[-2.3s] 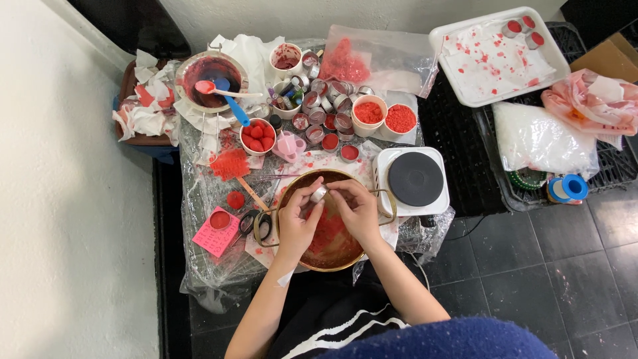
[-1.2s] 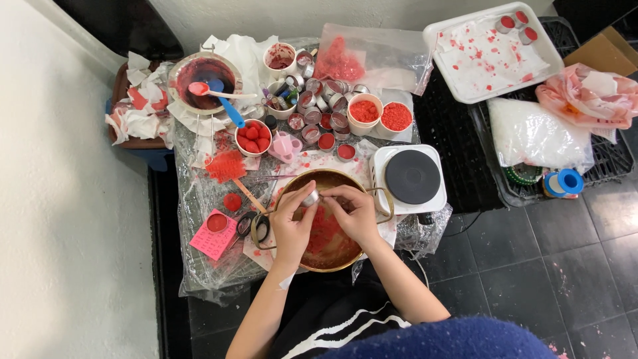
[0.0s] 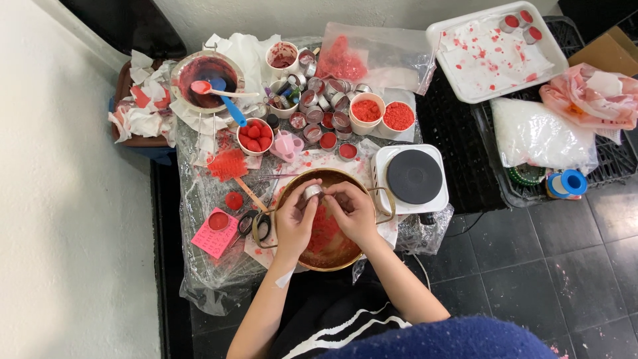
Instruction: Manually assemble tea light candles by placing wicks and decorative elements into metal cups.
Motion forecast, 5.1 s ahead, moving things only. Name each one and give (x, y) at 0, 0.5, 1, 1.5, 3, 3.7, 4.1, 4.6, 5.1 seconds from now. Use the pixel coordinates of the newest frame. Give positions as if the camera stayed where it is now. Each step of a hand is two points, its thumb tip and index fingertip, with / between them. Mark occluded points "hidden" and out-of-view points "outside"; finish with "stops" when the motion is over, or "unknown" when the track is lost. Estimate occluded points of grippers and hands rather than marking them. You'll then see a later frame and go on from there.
metal tea light cup with red wax: (313, 190) (321, 194) (317, 191) (320, 194) (314, 199) (310, 202) stops
left hand: (316, 199)/(315, 182) (322, 204)/(319, 181) (319, 204)/(316, 179) (319, 205)/(318, 182) (320, 205)/(319, 193) (317, 208)/(315, 198) stops

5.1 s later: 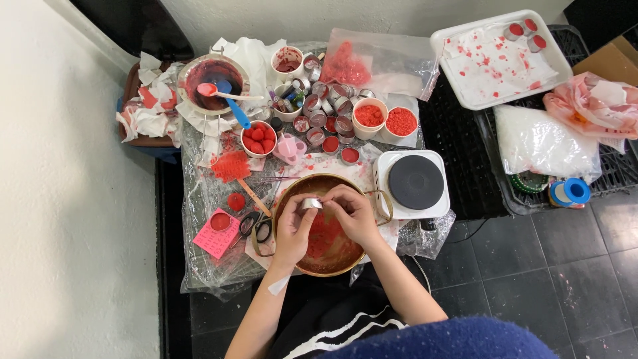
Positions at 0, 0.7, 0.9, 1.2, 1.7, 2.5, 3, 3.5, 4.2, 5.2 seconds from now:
metal tea light cup with red wax: (311, 203) (311, 202) (311, 202) (311, 201) (311, 202) (310, 204) (299, 200) (296, 200) (305, 200) (309, 202)
left hand: (314, 210)/(314, 198) (314, 209)/(313, 197) (313, 209)/(313, 197) (313, 207)/(312, 196) (315, 208)/(312, 196) (319, 211)/(315, 199) (309, 204)/(304, 193) (305, 205)/(298, 189) (311, 206)/(305, 193) (315, 209)/(309, 195)

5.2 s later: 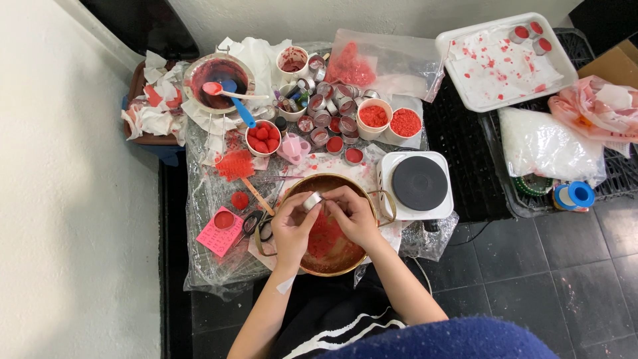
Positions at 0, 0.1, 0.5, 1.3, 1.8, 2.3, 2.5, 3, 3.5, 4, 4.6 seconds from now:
left hand: (318, 208)/(312, 194) (317, 207)/(312, 195) (316, 210)/(310, 197) (310, 206)/(302, 194) (310, 209)/(306, 196) (319, 211)/(309, 206) (316, 211)/(309, 207) (320, 212)/(311, 210) (321, 214)/(313, 210) (322, 216)/(313, 209) (300, 207)/(304, 193)

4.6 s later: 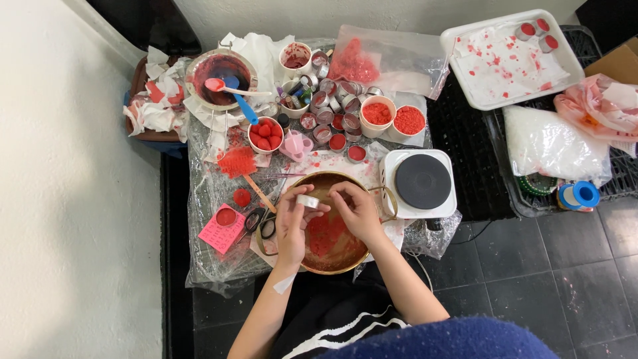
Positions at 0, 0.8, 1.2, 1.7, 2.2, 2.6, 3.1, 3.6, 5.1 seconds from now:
left hand: (301, 203)/(305, 189) (304, 207)/(301, 194) (305, 208)/(306, 196) (315, 208)/(309, 196) (317, 209)/(312, 199) (315, 210)/(310, 199) (319, 210)/(314, 201) (319, 210)/(312, 200) (306, 207)/(311, 196)
right hand: (333, 195)/(331, 193) (336, 196)/(335, 192) (330, 200)/(318, 184) (328, 204)/(326, 199) (329, 205)/(328, 200) (326, 210)/(323, 204) (328, 204)/(325, 197) (332, 205)/(331, 200) (325, 203)/(325, 197)

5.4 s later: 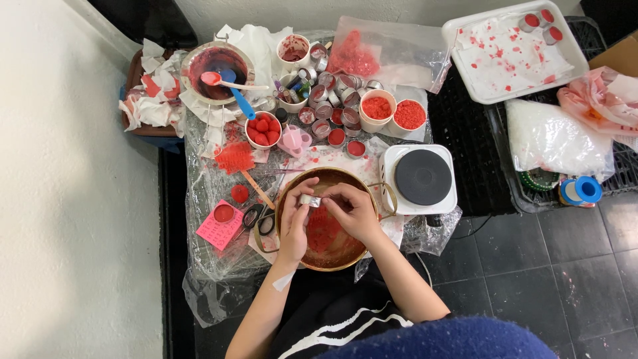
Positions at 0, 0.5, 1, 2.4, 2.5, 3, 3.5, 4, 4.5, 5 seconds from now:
left hand: (306, 206)/(312, 192) (317, 209)/(314, 190) (317, 209)/(306, 194) (303, 201)/(310, 186) (295, 199)/(308, 185) (293, 200)/(307, 181) (302, 203)/(306, 182) (301, 201)/(311, 187) (301, 203)/(312, 190) (292, 202)/(312, 194)
right hand: (325, 201)/(324, 196) (326, 202)/(326, 197) (326, 209)/(323, 203) (339, 205)/(332, 208) (353, 187)/(341, 208) (330, 196)/(329, 190) (328, 197)/(325, 189) (327, 199)/(324, 192) stops

